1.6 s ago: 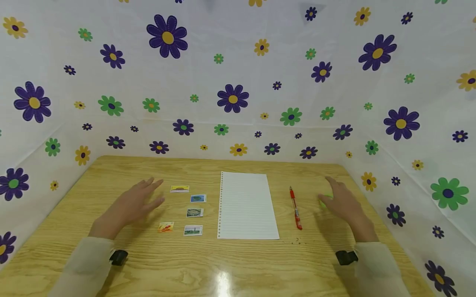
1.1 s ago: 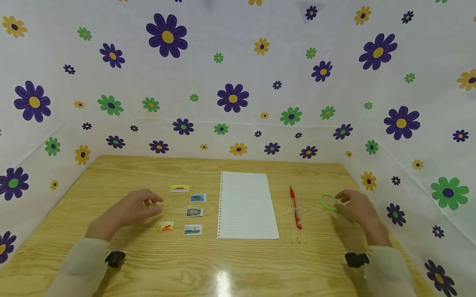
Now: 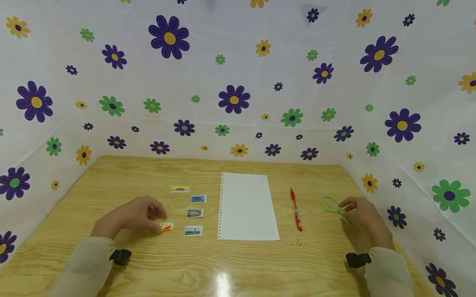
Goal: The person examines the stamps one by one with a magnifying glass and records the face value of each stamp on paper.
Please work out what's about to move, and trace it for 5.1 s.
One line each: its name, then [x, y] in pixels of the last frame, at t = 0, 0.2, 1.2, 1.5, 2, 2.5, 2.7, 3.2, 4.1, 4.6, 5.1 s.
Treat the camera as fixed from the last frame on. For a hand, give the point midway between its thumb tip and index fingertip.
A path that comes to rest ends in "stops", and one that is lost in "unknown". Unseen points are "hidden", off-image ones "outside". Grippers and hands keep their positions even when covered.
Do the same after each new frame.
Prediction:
green magnifying glass: [336, 210] [336, 210] [337, 211] [335, 210] [328, 207] [316, 201] [309, 199] [294, 200] [272, 198] [264, 198] [250, 199]
right hand: [340, 208] [339, 209] [340, 212] [340, 210] [333, 206] [318, 202] [312, 201] [300, 200] [280, 198] [271, 198] [258, 199]

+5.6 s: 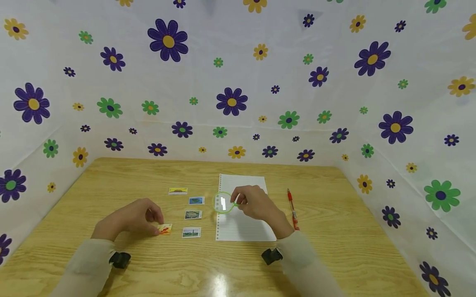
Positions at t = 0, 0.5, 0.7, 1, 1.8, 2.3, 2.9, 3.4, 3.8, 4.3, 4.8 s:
green magnifying glass: [230, 204] [205, 210] [200, 212] [189, 217] [178, 224] [177, 227] [176, 228] [176, 228] [175, 229] [180, 223] [205, 205]
right hand: [237, 203] [217, 207] [212, 209] [202, 214] [194, 219] [192, 221] [190, 223] [190, 223] [190, 224] [196, 219] [218, 205]

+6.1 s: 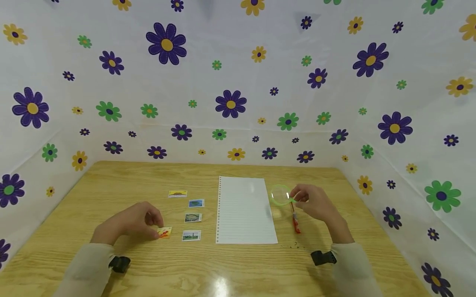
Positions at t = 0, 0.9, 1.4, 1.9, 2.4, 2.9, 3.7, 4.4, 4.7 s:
green magnifying glass: [286, 197] [321, 201] [328, 210] stops
right hand: [293, 200] [325, 204] [334, 210] [335, 212] [336, 213] [336, 213] [337, 206] [330, 202] [328, 202]

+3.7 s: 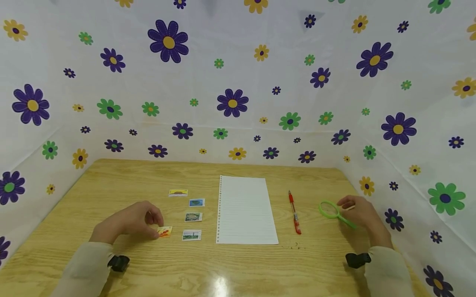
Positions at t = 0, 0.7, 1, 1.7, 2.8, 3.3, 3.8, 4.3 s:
left hand: [164, 230] [164, 229] [164, 229] [164, 229] [194, 203] [219, 201] [226, 203] [225, 203]
right hand: [338, 207] [331, 203] [330, 203] [323, 204] [309, 201] [300, 198] [294, 201] [291, 202]

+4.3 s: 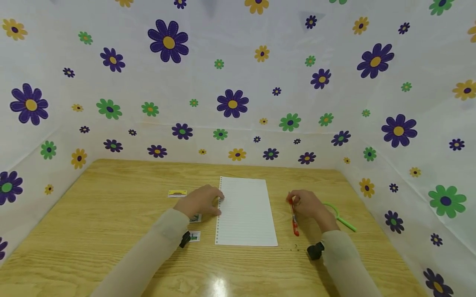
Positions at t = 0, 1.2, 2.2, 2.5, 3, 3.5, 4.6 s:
red pen: [294, 214] [287, 215] [286, 215] [285, 212] [282, 209] [278, 208] [273, 204]
right hand: [291, 203] [291, 205] [287, 205] [287, 202] [284, 201] [280, 201] [276, 198]

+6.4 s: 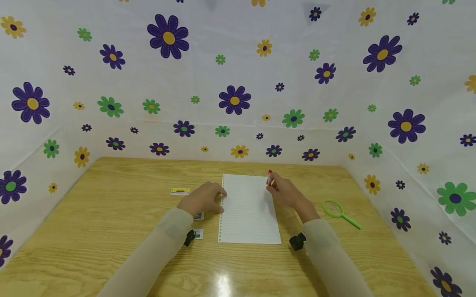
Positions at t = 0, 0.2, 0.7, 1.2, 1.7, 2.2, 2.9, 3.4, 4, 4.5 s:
red pen: [270, 180] [270, 174] [264, 169] [259, 172] [255, 178] [252, 178] [253, 177] [251, 176] stops
right hand: [268, 185] [265, 182] [256, 179] [247, 180] [240, 183] stops

